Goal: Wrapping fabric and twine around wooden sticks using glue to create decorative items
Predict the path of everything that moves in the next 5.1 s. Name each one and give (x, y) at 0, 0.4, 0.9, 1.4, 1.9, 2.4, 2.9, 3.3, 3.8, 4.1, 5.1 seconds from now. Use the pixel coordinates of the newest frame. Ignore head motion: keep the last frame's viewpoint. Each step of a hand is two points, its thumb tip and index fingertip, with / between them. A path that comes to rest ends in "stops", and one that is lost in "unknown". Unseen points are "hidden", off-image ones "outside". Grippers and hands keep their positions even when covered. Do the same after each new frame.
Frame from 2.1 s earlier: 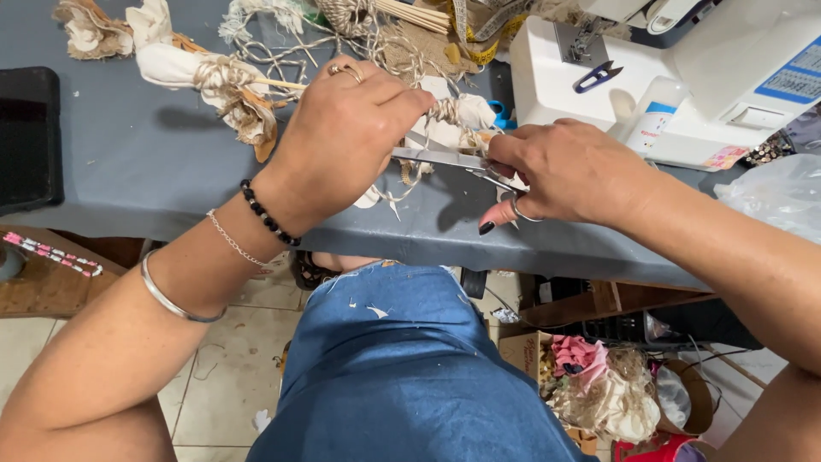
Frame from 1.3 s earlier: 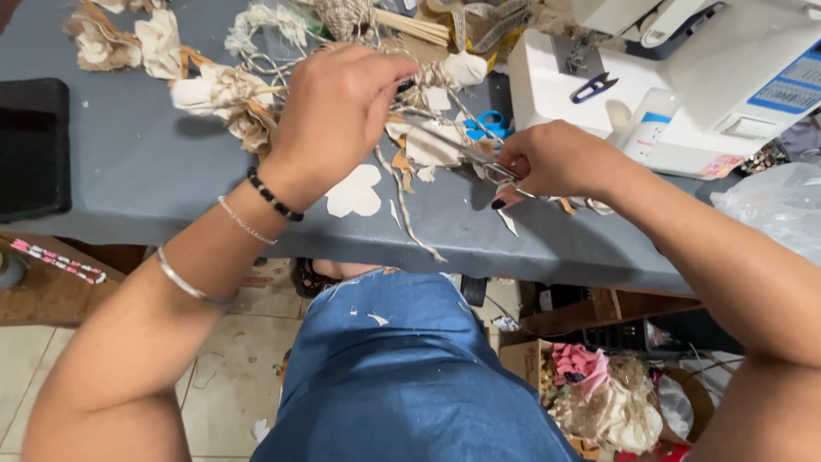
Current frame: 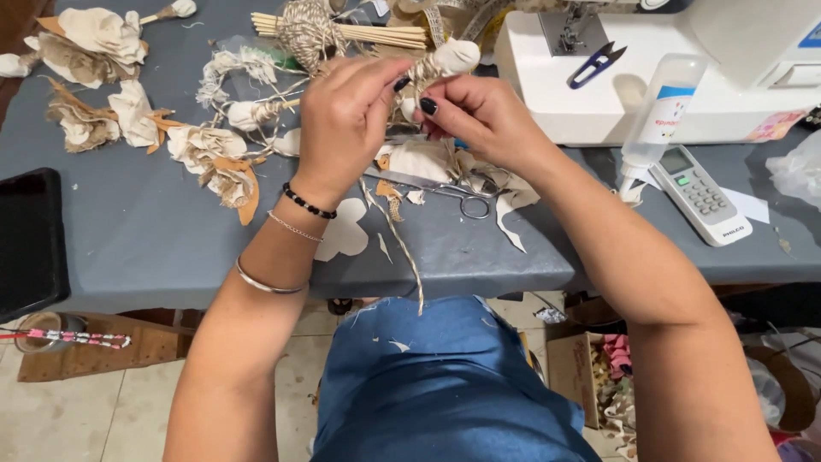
wooden stick with fabric-wrapped ends: (353, 87) (356, 87) (394, 245) (396, 274) (395, 265) stops
left hand: (385, 83)/(409, 64) (385, 87)/(414, 71) (432, 245)/(471, 235) (444, 264)/(471, 249) (464, 268)/(474, 276) (466, 266)/(469, 280) (463, 269)/(473, 277) (459, 265)/(473, 275) stops
right hand: (432, 104)/(422, 120) (440, 115)/(428, 132) (497, 271)/(499, 268) (488, 297)/(481, 302) (485, 299)/(472, 308) (491, 309)/(488, 312) (486, 293)/(491, 292) (486, 293)/(497, 287) (489, 288)/(493, 287) (491, 288)/(497, 288) (489, 281)/(495, 280)

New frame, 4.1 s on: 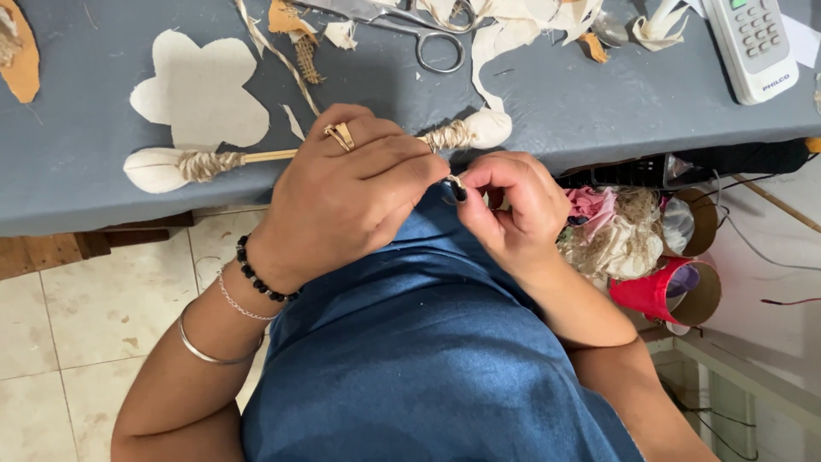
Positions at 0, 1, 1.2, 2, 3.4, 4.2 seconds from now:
wooden stick with fabric-wrapped ends: (321, 150) (325, 148) (324, 149) (323, 149) (326, 162) (319, 173)
left hand: (424, 156)/(438, 168) (425, 157)/(435, 161) (424, 158)/(437, 155) (414, 145)/(430, 138) (381, 157)/(424, 159) (395, 170)/(414, 169)
right hand: (463, 180)/(471, 179) (461, 171)/(470, 170) (460, 165)/(467, 170) (464, 177)/(473, 182) (433, 210)/(411, 182) (454, 190)/(444, 167)

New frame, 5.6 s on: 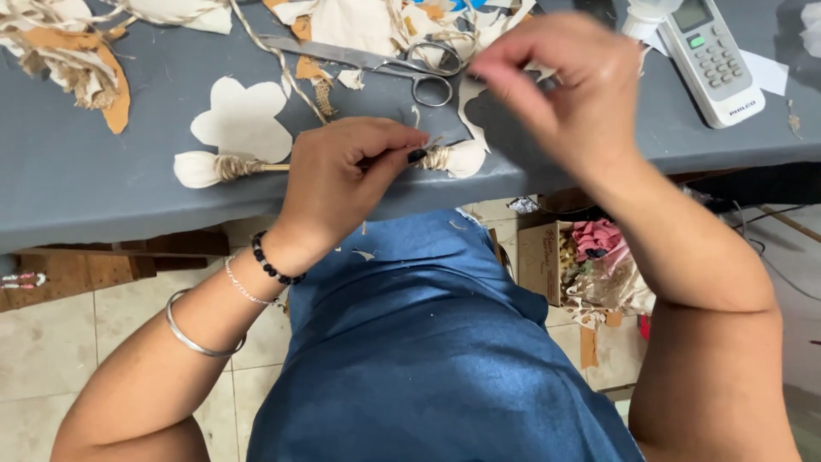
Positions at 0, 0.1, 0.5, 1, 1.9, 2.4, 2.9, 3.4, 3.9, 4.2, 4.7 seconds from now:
wooden stick with fabric-wrapped ends: (331, 164) (329, 169) (325, 170) (324, 170) (321, 169) (333, 123) (322, 138) (321, 129) (322, 125) (312, 124) (315, 126)
left hand: (406, 150)/(423, 140) (403, 149)/(421, 140) (394, 146)/(425, 129) (377, 150)/(419, 124) (395, 127)/(397, 157) (410, 138)/(398, 156) (400, 156)/(385, 185) (400, 151)/(406, 167) (388, 152)/(391, 173) (389, 137)/(377, 163) (398, 139)/(402, 145)
right hand: (479, 64)/(485, 75) (522, 17)/(548, 42) (584, 22)/(550, 5) (422, 174)/(429, 138) (425, 162)/(431, 163) (441, 151)/(424, 169) (426, 147)/(423, 139) (437, 136)/(421, 132) (416, 147)/(429, 143) (422, 126)/(429, 141) (415, 130)/(416, 128)

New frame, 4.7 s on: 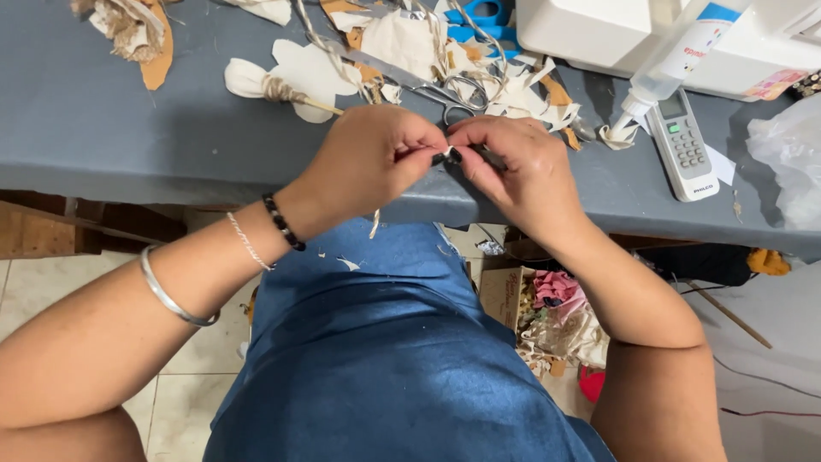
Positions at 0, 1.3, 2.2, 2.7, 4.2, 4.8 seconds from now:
wooden stick with fabric-wrapped ends: (362, 121) (362, 124) (346, 139) (346, 145) (357, 145) (359, 141)
left hand: (435, 150)/(437, 156) (416, 163)/(416, 181) (417, 166)/(422, 174) (413, 164)/(419, 169) (417, 185)/(423, 165) (383, 155)/(406, 150)
right hand: (455, 145)/(456, 143) (485, 131)/(483, 134) (455, 132)/(459, 141) (463, 145)/(463, 143) (560, 152)/(572, 160) (480, 208)/(497, 167)

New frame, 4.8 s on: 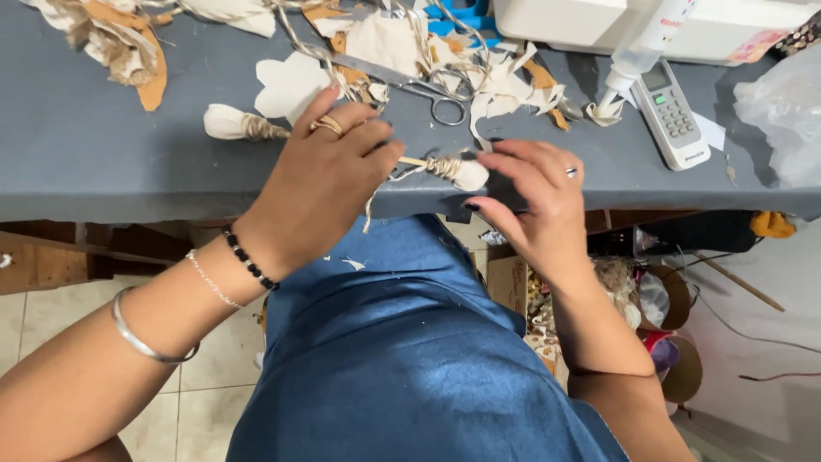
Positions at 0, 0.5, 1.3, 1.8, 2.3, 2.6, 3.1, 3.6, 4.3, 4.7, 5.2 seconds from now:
wooden stick with fabric-wrapped ends: (346, 148) outside outside outside outside outside outside outside outside outside outside
left hand: (371, 158)/(393, 152) outside outside outside outside outside outside outside outside outside outside
right hand: (470, 200)/(483, 159) outside outside outside outside outside outside outside outside outside outside

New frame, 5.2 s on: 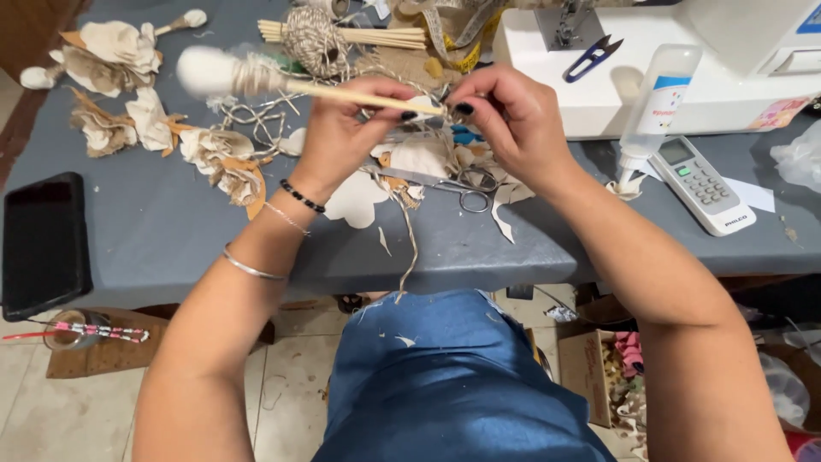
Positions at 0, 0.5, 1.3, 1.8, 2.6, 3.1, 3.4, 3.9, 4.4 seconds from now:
wooden stick with fabric-wrapped ends: (359, 98) (366, 236) (377, 235) (377, 233) (338, 225) (346, 220) stops
left hand: (400, 108)/(410, 98) (396, 204)/(407, 205) (430, 222)/(427, 239) (433, 223)/(434, 237) (377, 250)/(366, 264) (406, 247)/(424, 250) (411, 248)/(422, 254) (401, 250)/(411, 248) (401, 239)/(409, 254)
right hand: (462, 99)/(453, 98) (432, 248)/(433, 248) (453, 246)/(450, 250) (449, 239)/(442, 245) (416, 265)/(419, 264) (416, 246)/(419, 238) (408, 234)/(415, 230) (414, 240)/(402, 235) (403, 235)/(421, 231)

